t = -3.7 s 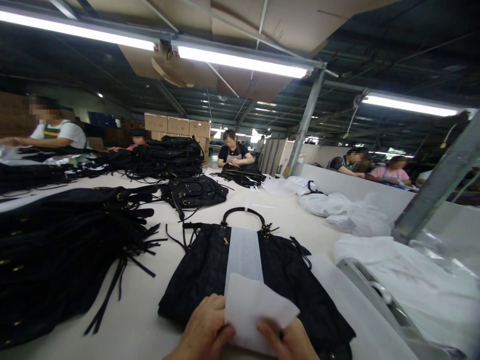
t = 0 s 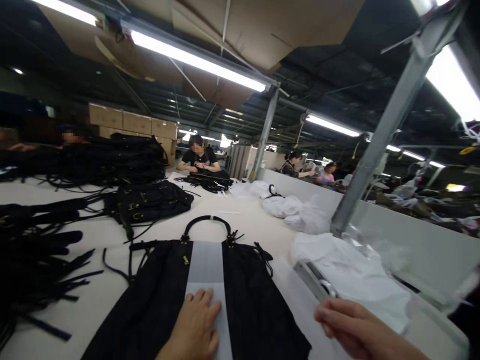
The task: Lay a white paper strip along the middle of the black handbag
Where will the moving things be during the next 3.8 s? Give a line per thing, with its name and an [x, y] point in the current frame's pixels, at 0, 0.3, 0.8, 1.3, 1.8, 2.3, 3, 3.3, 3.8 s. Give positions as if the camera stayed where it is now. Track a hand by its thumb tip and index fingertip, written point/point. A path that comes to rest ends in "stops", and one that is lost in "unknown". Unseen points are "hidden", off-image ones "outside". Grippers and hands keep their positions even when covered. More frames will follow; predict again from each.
white paper strip: [206, 295] [206, 289] [206, 286] [206, 287] [206, 284] [205, 285] [204, 287] [204, 285] [207, 282]
left hand: [217, 335]/[222, 308] [220, 339]/[221, 306] [222, 335]/[224, 297] [220, 336]/[219, 295] [221, 333]/[222, 296] [222, 333]/[222, 296] [215, 330]/[223, 295] [211, 327]/[220, 295] [211, 322]/[215, 296]

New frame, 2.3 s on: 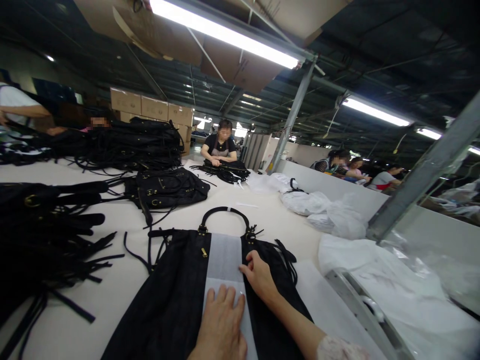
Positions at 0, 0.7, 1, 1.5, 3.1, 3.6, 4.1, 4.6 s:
left hand: [246, 341]/[244, 297] [238, 336]/[245, 296] [233, 332]/[242, 296] [232, 325]/[236, 295] [244, 332]/[236, 304] [248, 339]/[238, 308] [247, 344]/[236, 303] [240, 336]/[238, 307]
right hand: [242, 267]/[246, 262] [258, 260]/[255, 257] [355, 273]/[348, 274] [421, 331]/[431, 357] [212, 273]/[210, 276] [214, 269]/[212, 273] [216, 271]/[210, 276] [209, 274]/[211, 278]

